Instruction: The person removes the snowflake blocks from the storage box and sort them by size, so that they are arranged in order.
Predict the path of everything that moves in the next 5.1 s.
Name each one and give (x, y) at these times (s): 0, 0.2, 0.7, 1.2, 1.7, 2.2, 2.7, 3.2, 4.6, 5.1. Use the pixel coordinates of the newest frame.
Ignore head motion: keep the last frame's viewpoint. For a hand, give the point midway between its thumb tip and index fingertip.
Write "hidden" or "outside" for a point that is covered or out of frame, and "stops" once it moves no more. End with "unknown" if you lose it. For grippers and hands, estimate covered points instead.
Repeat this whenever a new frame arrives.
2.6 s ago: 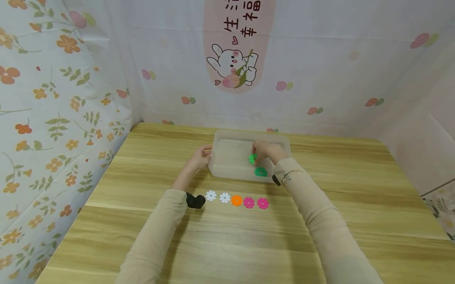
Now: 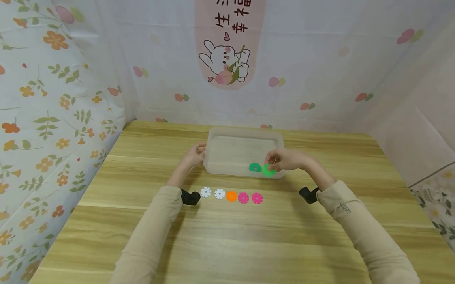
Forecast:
light green snowflake block: (269, 170) (270, 183) (272, 198) stops
dark green snowflake block: (255, 168) (255, 168) (255, 168) (255, 168) (255, 168) (255, 168) (255, 168) (255, 166) (279, 169) hidden
right hand: (271, 170) (273, 180) (275, 196) (274, 196) (274, 193) (268, 176) (261, 164) (258, 166) (282, 168) unknown

